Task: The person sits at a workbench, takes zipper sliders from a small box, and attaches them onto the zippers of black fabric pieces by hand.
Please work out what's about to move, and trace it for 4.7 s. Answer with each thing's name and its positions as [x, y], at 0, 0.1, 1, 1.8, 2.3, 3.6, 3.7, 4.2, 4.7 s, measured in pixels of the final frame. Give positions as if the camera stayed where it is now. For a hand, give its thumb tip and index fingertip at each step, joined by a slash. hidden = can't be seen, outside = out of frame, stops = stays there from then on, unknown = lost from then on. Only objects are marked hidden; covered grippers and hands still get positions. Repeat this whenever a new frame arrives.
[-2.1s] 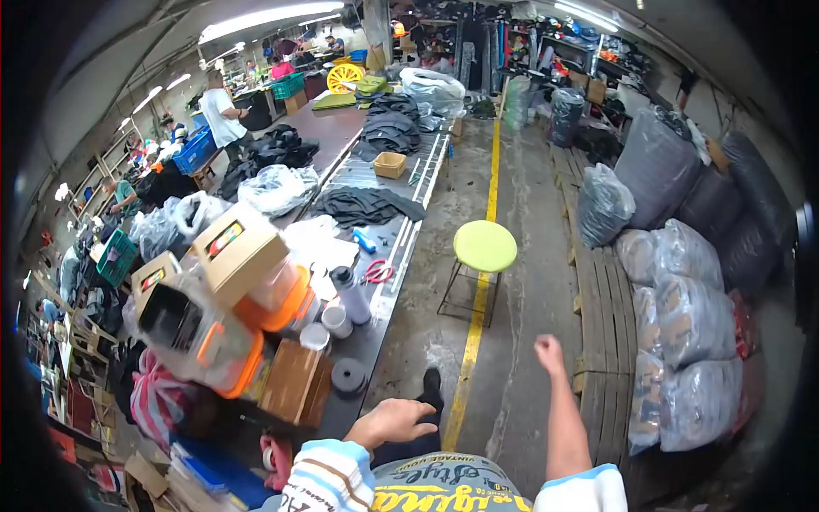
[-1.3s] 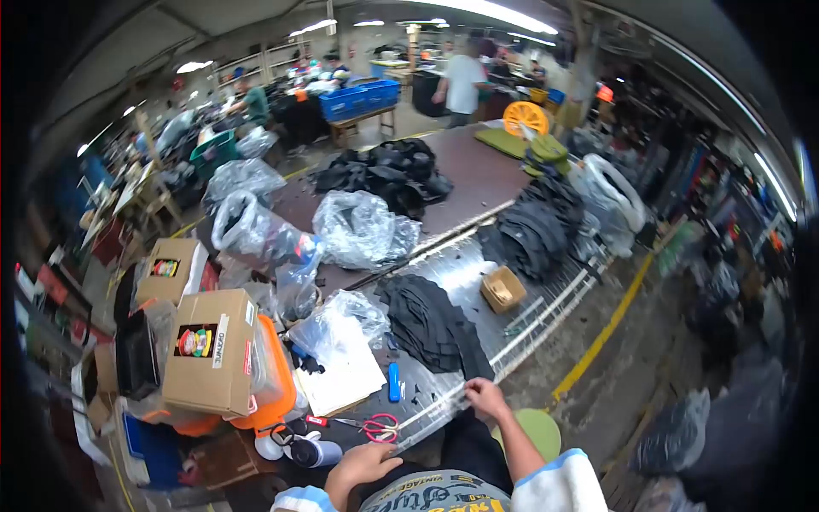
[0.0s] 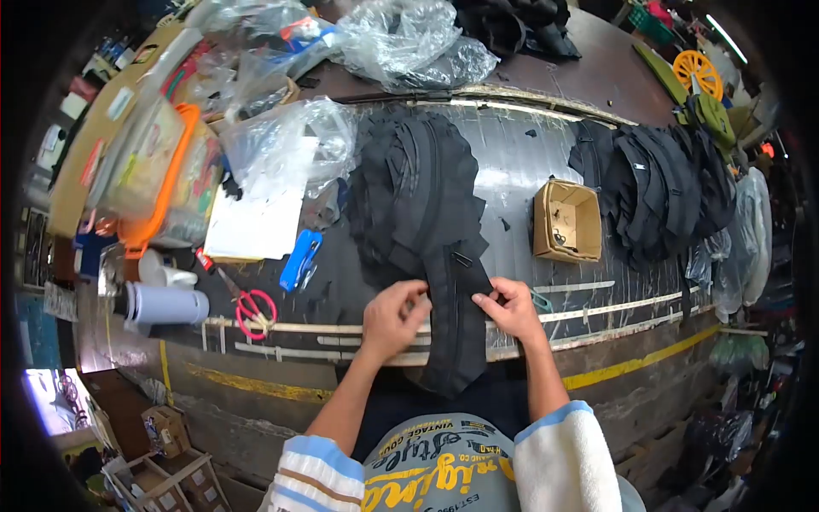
black fabric zipper panel: [456, 317] [461, 348] [432, 405] [485, 422] [504, 491] [430, 376] [430, 375] [430, 375] [440, 379]
small open cardboard box: [567, 221] [567, 221] [567, 221] [567, 221] [567, 221] [546, 219] [540, 227] [553, 243] [553, 243]
small metal zipper slider: hidden hidden hidden hidden hidden hidden hidden [568, 212] [511, 291]
left hand: [427, 306]/[424, 294] [428, 289]/[425, 281] [409, 308]/[409, 301] [447, 367]/[447, 329] [491, 416]/[496, 417] [423, 320]/[411, 310] [422, 319]/[411, 310] [420, 320]/[411, 306] [428, 326]/[427, 310]
right hand: [480, 299]/[483, 297] [479, 312]/[481, 311] [438, 368]/[433, 352] [483, 370]/[481, 344] [501, 382]/[488, 375] [535, 230]/[528, 219] [532, 236]/[524, 227] [563, 233]/[558, 219] [524, 298]/[520, 284]

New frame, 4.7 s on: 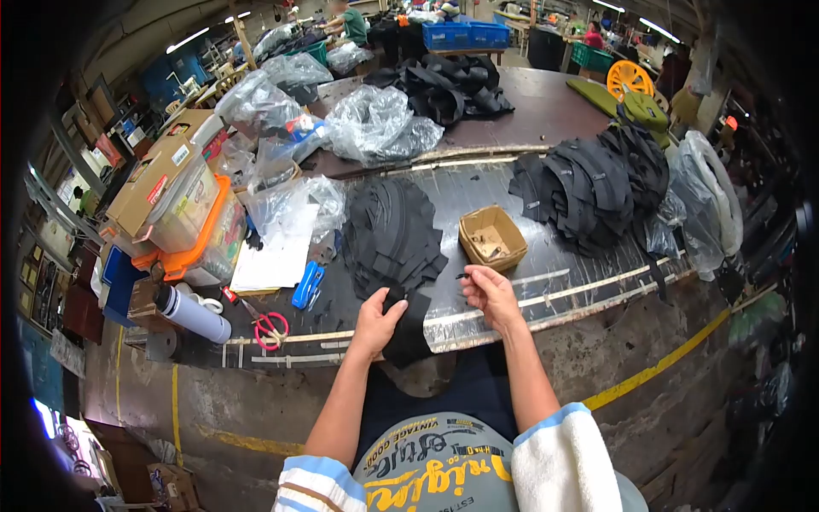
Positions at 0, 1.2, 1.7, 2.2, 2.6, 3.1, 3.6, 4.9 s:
black fabric zipper panel: [407, 329] [415, 342] [416, 343] [422, 341] [428, 348] [445, 332] [435, 342] [411, 343]
small metal zipper slider: [461, 275] [432, 308] [432, 307] [433, 309] [434, 298] [447, 292] [427, 299] [404, 304]
left hand: [401, 308]/[400, 299] [417, 323]/[417, 319] [419, 322]/[418, 320] [429, 319]/[426, 317] [433, 312]/[433, 308] [437, 302]/[439, 295] [421, 304]/[423, 304] [398, 313]/[403, 313]
right hand: [472, 277]/[467, 270] [440, 309]/[436, 304] [440, 307]/[435, 301] [441, 312]/[436, 305] [443, 310]/[437, 299] [455, 298]/[453, 290] [437, 303]/[432, 295] [413, 306]/[405, 299]

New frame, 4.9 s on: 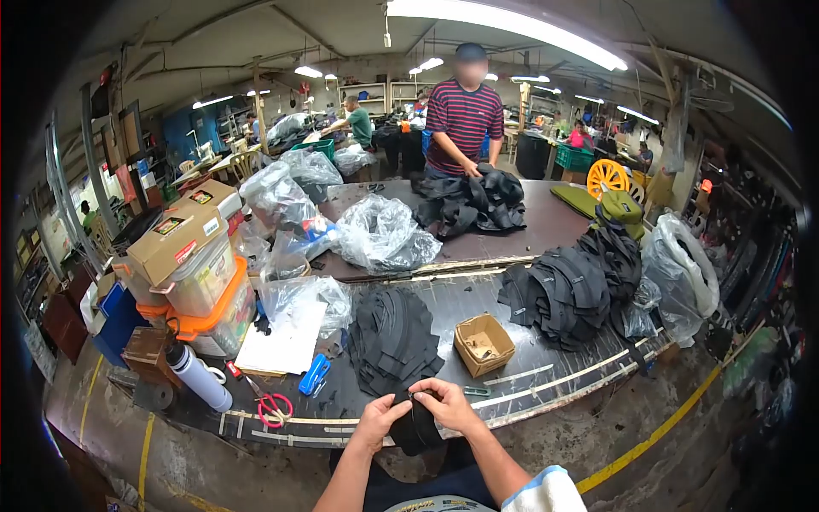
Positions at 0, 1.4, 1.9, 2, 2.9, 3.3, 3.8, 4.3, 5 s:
left hand: [405, 402]/[410, 402] [396, 405]/[397, 407] [401, 403]/[397, 406] [401, 406]/[398, 409] [392, 397]/[394, 400] [386, 393]/[378, 400] [392, 396]/[382, 401] stops
right hand: [418, 396]/[412, 391] [407, 402]/[400, 396] [411, 393]/[405, 388] [411, 394]/[406, 388] [418, 393]/[422, 371] [476, 372]/[482, 352] [463, 369]/[464, 352] [447, 391]/[448, 381] [446, 392]/[446, 387]

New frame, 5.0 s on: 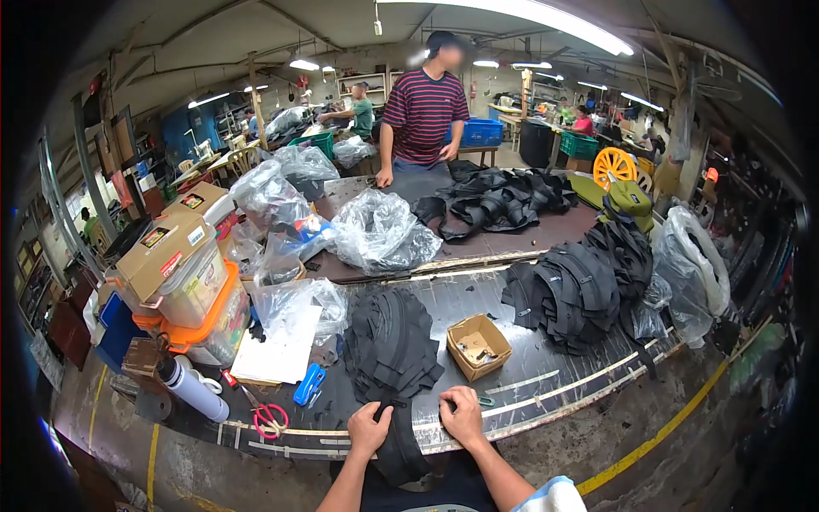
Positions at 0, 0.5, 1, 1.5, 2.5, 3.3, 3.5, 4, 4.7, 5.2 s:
black fabric zipper panel: [401, 444] [399, 444] [354, 381] [366, 386] [393, 410] [399, 429] [400, 432] [399, 434] [395, 447] [418, 429]
green thread snips: [485, 401] [485, 401] [485, 401] [485, 401] [485, 401] [485, 401] [491, 394] [525, 388] stops
left hand: [388, 410]/[380, 410] [385, 410]/[379, 411] [322, 353]/[323, 354] [355, 366]/[364, 357] [385, 398]/[386, 392] [379, 399]/[381, 389] [378, 394]/[380, 384] [375, 397]/[376, 390] [395, 408]/[397, 407] [419, 400]/[417, 390]
right hand: [444, 403]/[444, 398] [443, 404]/[443, 399] [423, 489]/[430, 488] [418, 487]/[429, 485] [412, 450]/[413, 438] [472, 439]/[468, 431] [489, 415]/[490, 399] [479, 416]/[484, 401] [403, 418]/[404, 418] [423, 416]/[443, 416]

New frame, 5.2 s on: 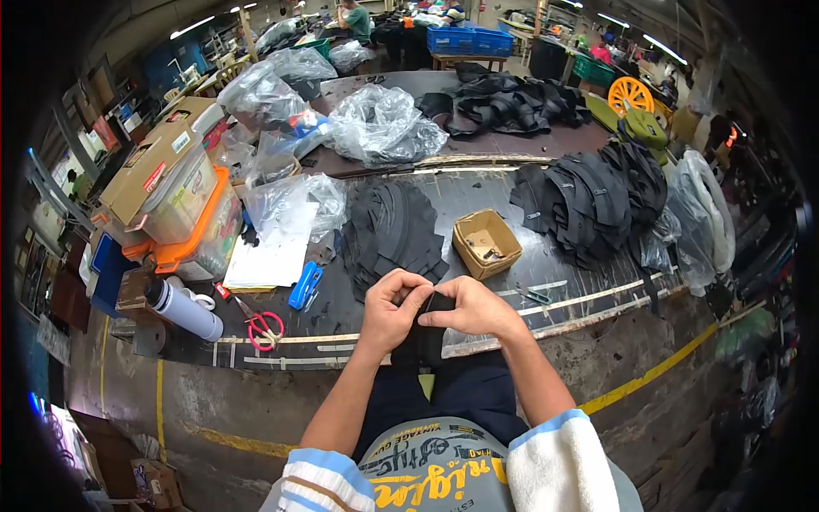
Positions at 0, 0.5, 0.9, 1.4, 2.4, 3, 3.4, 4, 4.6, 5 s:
black fabric zipper panel: [425, 330] [567, 141] [603, 197] hidden hidden hidden hidden hidden hidden hidden
black fabric zipper panel: hidden [396, 230] [399, 238] [435, 308] [428, 337] [417, 335] [404, 327] [417, 318] [419, 326] [424, 327]
small metal zipper slider: hidden hidden hidden hidden hidden hidden [495, 232] [442, 282] [431, 296] [427, 296]
left hand: [428, 295]/[426, 284] [401, 290]/[396, 267] [389, 244]/[374, 238] [412, 331]/[414, 311] [425, 315]/[424, 303] [407, 318]/[405, 309] [392, 303]/[393, 297] [415, 304]/[415, 298] [425, 311]/[421, 305] [427, 309]/[423, 304]
right hand: [431, 315]/[452, 316] [607, 157]/[607, 164] [620, 206]/[624, 219] [438, 282]/[430, 290] [430, 305]/[426, 304] [491, 254]/[486, 249] [501, 241]/[508, 241] [452, 288]/[452, 275] [442, 297]/[435, 291] [435, 298]/[429, 293]

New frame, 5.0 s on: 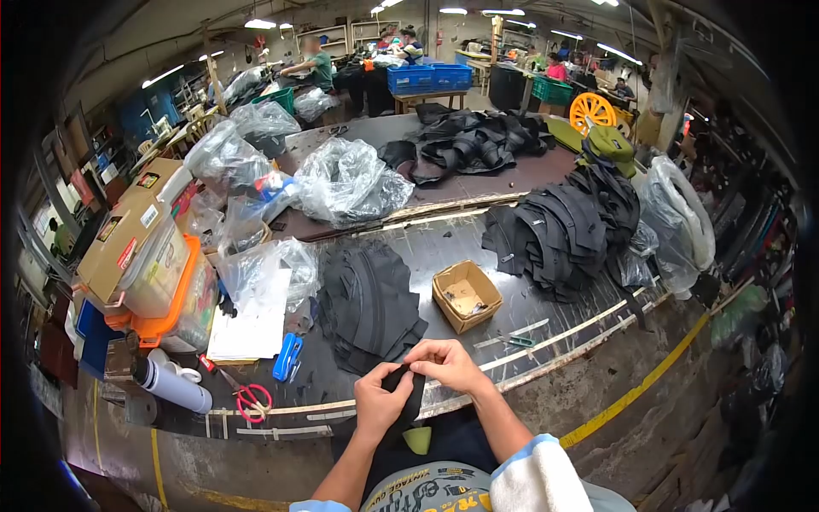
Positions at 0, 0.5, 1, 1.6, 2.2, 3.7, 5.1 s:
left hand: [409, 377]/[404, 372] [405, 378]/[400, 374] [404, 377]/[400, 371] [395, 370]/[397, 365] [393, 380]/[396, 378] [395, 383]/[396, 387] [399, 388]/[400, 392]
right hand: [415, 366]/[409, 362] [418, 359]/[411, 355] [414, 365]/[406, 357] [410, 364]/[406, 355] [411, 378]/[402, 374] stops

